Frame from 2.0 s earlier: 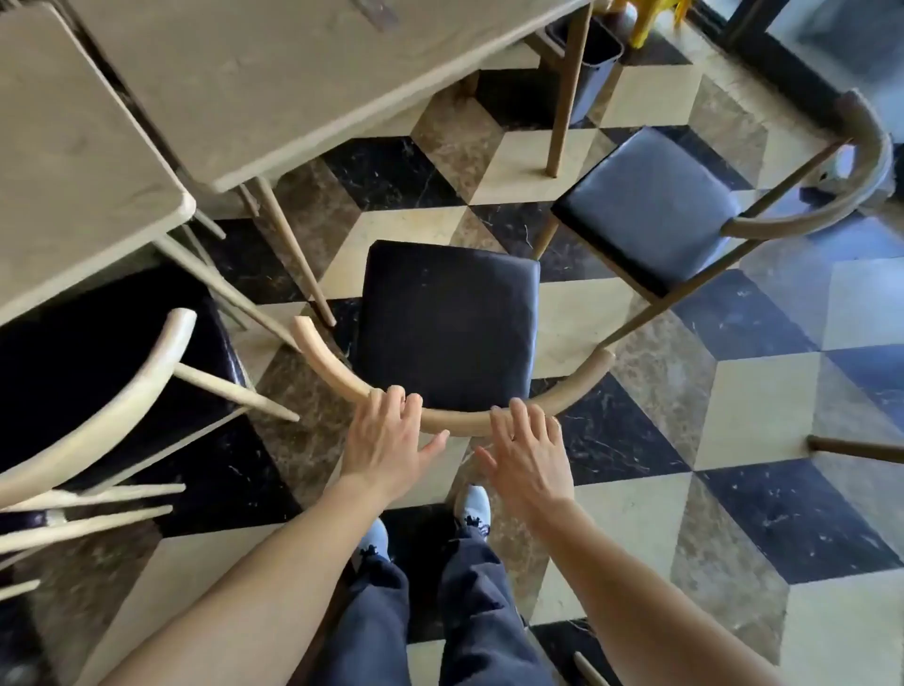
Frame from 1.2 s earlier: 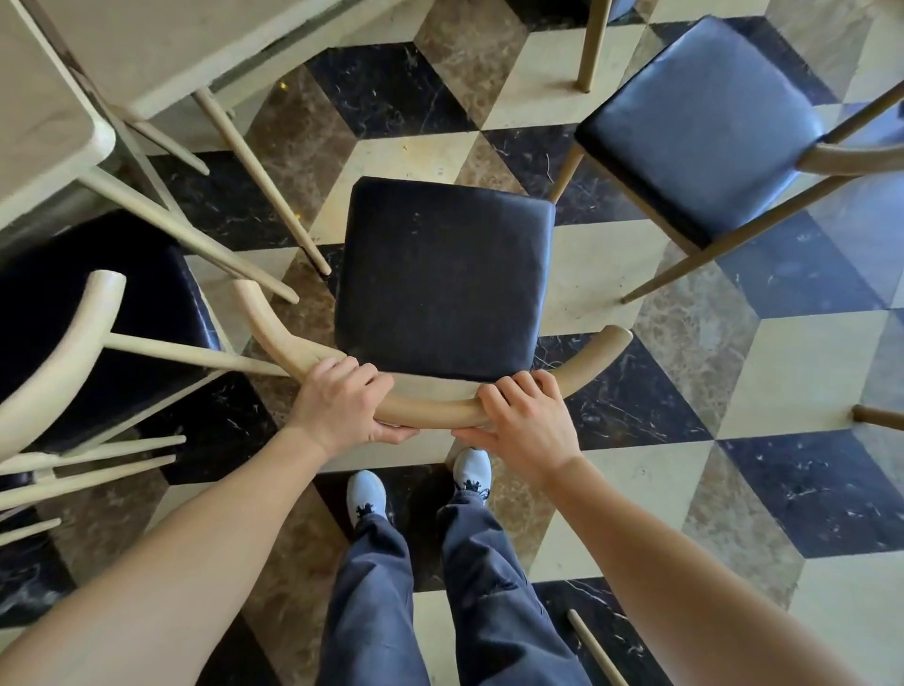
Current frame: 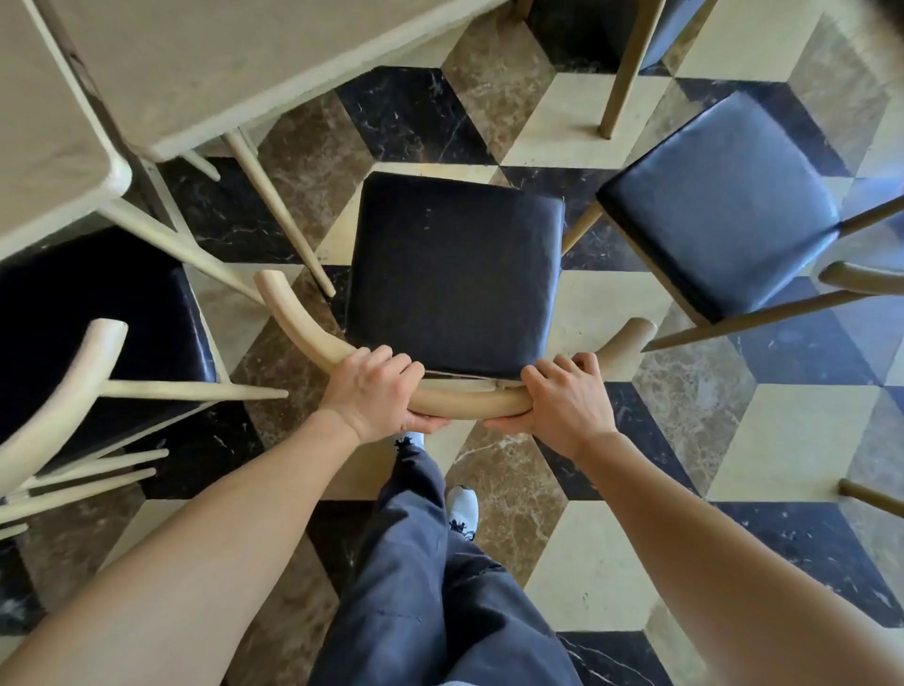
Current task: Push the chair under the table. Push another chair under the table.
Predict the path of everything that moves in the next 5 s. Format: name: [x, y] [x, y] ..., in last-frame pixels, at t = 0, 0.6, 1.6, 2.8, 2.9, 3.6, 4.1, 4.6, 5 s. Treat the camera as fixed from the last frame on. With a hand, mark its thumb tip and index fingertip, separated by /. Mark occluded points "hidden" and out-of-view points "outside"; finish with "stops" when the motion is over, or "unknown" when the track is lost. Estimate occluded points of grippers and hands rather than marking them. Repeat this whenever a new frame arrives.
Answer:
wooden chair with black seat: [452, 300] [419, 202] [440, 131] [388, 129] [391, 134] [399, 126] outside stops
left hand: [449, 408]/[396, 386] [439, 309]/[386, 301] [480, 223]/[420, 230] [430, 180]/[380, 191] [436, 178]/[384, 187] [447, 165]/[399, 174] [461, 171]/[440, 179] [574, 298]/[549, 295] [786, 322]/[744, 309]
right hand: [486, 416]/[535, 395] [477, 317]/[521, 293] [513, 211]/[519, 191] [467, 174]/[487, 143] [474, 173]/[489, 141] [478, 157]/[492, 125] [551, 151]/[534, 155] [691, 326]/[681, 333] outside/[903, 368]

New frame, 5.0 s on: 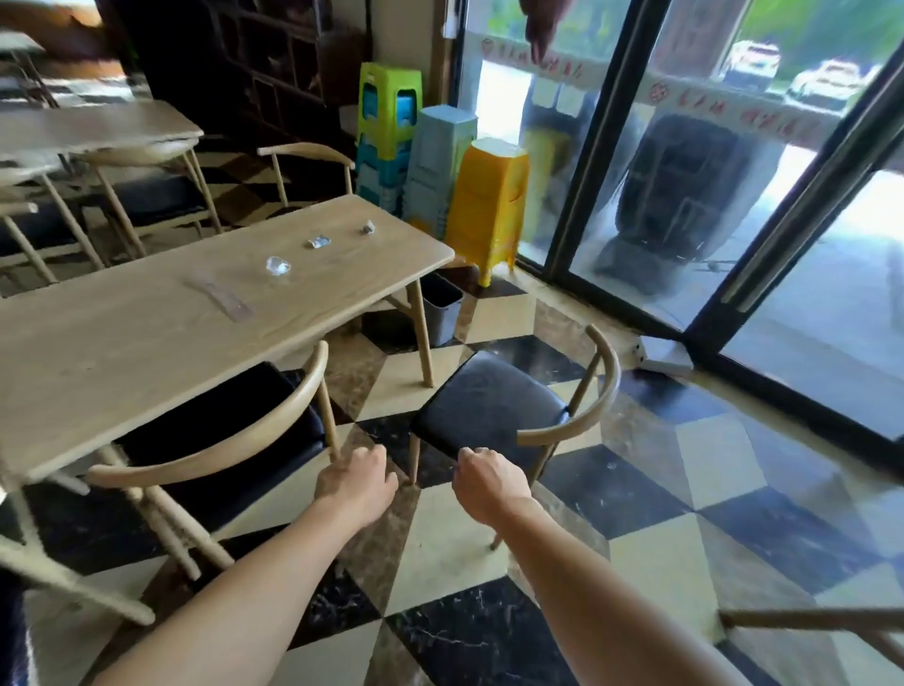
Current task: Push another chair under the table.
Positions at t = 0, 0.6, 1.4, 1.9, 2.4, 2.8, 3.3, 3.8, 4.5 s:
wooden chair with black seat: [511, 413] [511, 413] [511, 413] [511, 413] [511, 413] [510, 414] [501, 412] [473, 399] [437, 375]
left hand: [397, 465]/[385, 465] [643, 459]/[626, 458] [649, 354]/[635, 358] [627, 354]/[614, 359] [624, 393]/[612, 395] [612, 393]/[591, 408] [587, 396]/[564, 408] [543, 385]/[516, 400] [489, 361]/[464, 376]
right hand: [463, 467]/[464, 472] [711, 479]/[710, 468] [691, 354]/[690, 352] [662, 344]/[649, 338] [636, 370]/[626, 364] [616, 383]/[605, 371] [594, 378]/[587, 372] [556, 367]/[555, 360] [503, 350]/[506, 340]

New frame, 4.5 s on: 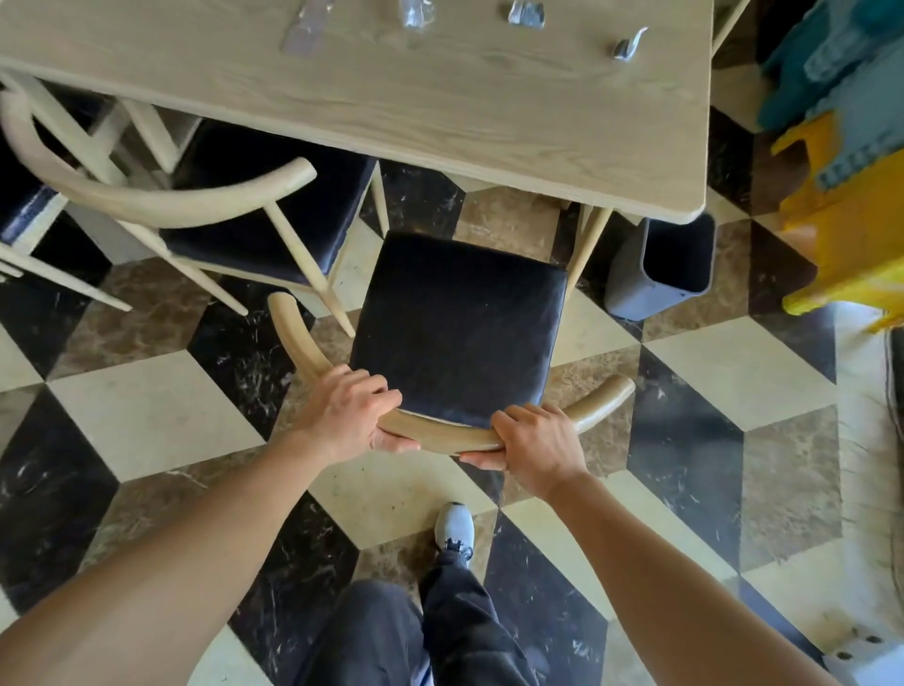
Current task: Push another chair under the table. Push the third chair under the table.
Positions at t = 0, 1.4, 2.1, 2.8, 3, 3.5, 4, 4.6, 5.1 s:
wooden chair with black seat: [456, 349] [472, 276] [469, 270] [472, 256] [472, 263] [472, 263] [472, 263] [472, 263] hidden
left hand: [417, 435]/[381, 403] [454, 312]/[420, 297] [450, 303]/[420, 292] [439, 297]/[412, 274] [443, 290]/[429, 268] [584, 234]/[560, 226] [875, 236]/[837, 233] outside outside
right hand: [465, 448]/[512, 438] [498, 330]/[538, 326] [494, 316]/[530, 321] [482, 306]/[513, 299] [510, 315]/[517, 295] [681, 313]/[685, 315] outside outside outside

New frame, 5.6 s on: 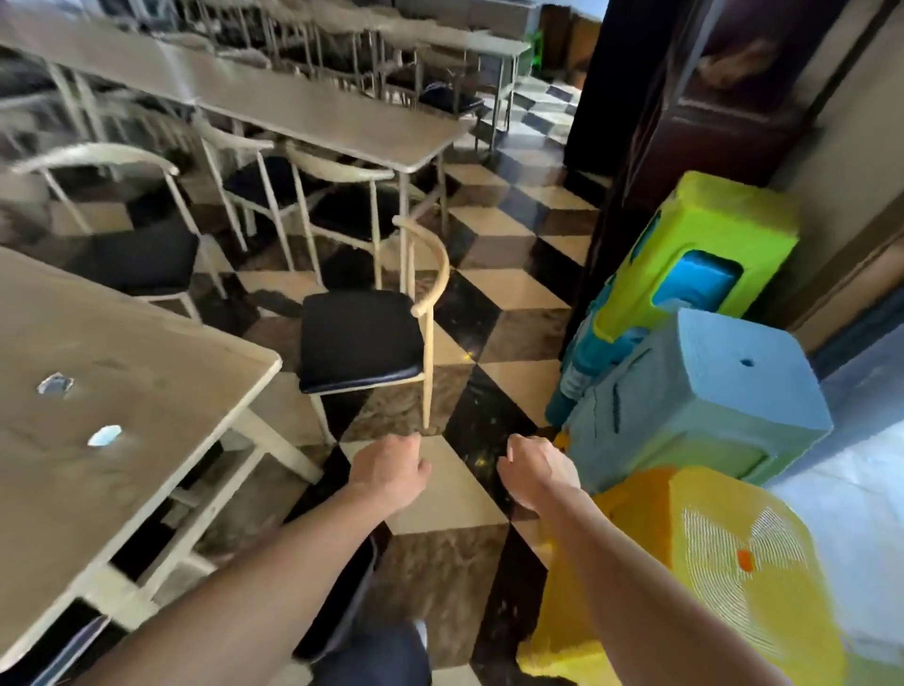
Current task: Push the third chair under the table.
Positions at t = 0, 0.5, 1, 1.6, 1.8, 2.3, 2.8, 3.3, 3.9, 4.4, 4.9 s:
wooden chair with black seat: [374, 337] [374, 337] [374, 337] [374, 337] [374, 337] [374, 337] [381, 318] [367, 317] [317, 317] [276, 325] [244, 339]
left hand: [428, 454]/[416, 452] [459, 287]/[450, 291] [463, 227]/[456, 234] [435, 222]/[435, 226] [436, 221]/[436, 227] [448, 241]/[440, 249] [446, 260]/[440, 278] [432, 253]/[423, 276] [373, 248]/[366, 270] [325, 249]/[317, 273] [289, 256]/[290, 278]
right hand: [503, 450]/[507, 451] [504, 283]/[504, 292] [484, 220]/[484, 225] [455, 188]/[455, 192] [455, 187]/[456, 191] [445, 216]/[434, 218] [441, 243]/[426, 248] [423, 248]/[408, 248] [363, 242]/[349, 243] [312, 243]/[299, 245] [273, 249]/[258, 251]

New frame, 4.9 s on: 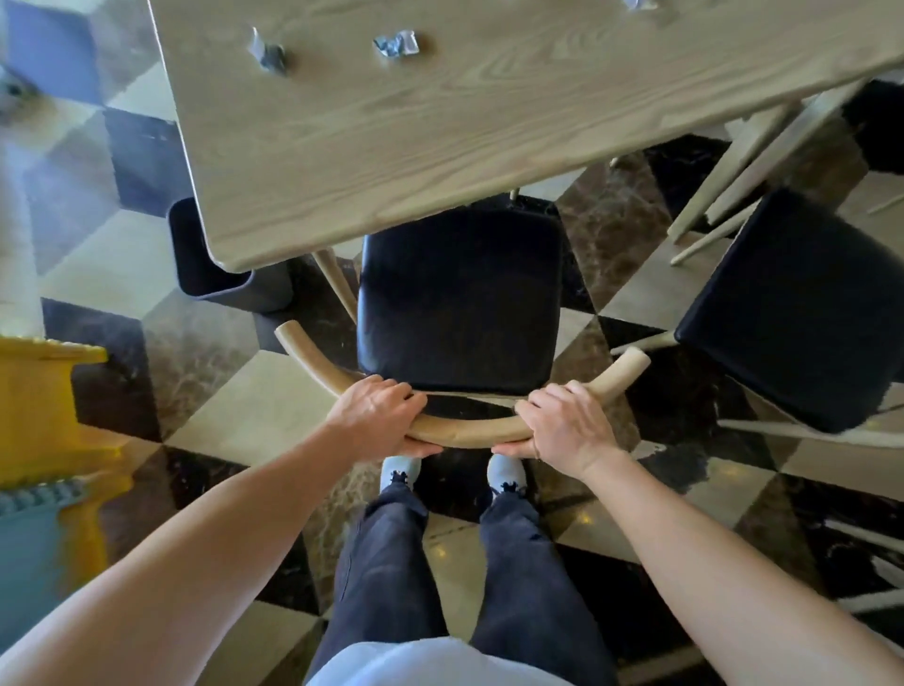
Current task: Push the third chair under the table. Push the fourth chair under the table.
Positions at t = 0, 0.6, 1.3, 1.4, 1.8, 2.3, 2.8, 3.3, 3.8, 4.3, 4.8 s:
wooden chair with black seat: [459, 322] [460, 309] [447, 303] [448, 304] [443, 302] [428, 266] stops
left hand: [440, 443]/[407, 411] [472, 399]/[434, 370] [465, 362]/[427, 346] [463, 361]/[425, 346] [465, 363]/[424, 351] [458, 357]/[451, 343] [561, 361]/[552, 360] [790, 450]/[760, 440] outside outside outside
right hand: [494, 436]/[537, 418] [522, 381]/[556, 358] [513, 341]/[545, 317] [514, 342]/[546, 318] [515, 346]/[544, 318] [541, 342]/[551, 328] [688, 402]/[699, 405] [886, 502]/[880, 500] outside outside outside

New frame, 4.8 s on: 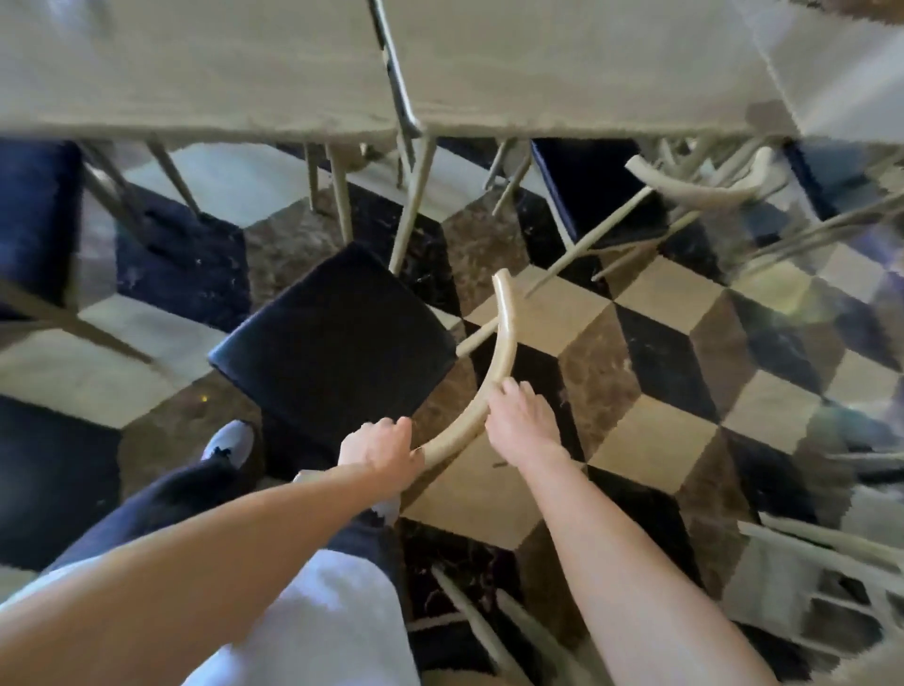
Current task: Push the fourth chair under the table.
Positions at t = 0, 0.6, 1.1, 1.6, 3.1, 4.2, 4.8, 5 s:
wooden chair with black seat: [360, 368] [359, 363] [350, 364] [347, 350] [229, 315] [236, 263] [244, 254] [243, 249]
left hand: [421, 443]/[402, 443] [459, 442]/[428, 440] [450, 441]/[423, 443] [418, 420]/[393, 416] [91, 402]/[97, 380] [130, 293]/[118, 286] [144, 261]/[123, 259] [139, 252]/[116, 248]
right hand: [488, 409]/[489, 385] [479, 420]/[488, 392] [496, 402]/[486, 387] [470, 380]/[464, 361] [160, 403]/[211, 383] [218, 295]/[252, 273] [216, 259]/[259, 245] [213, 255]/[251, 235]

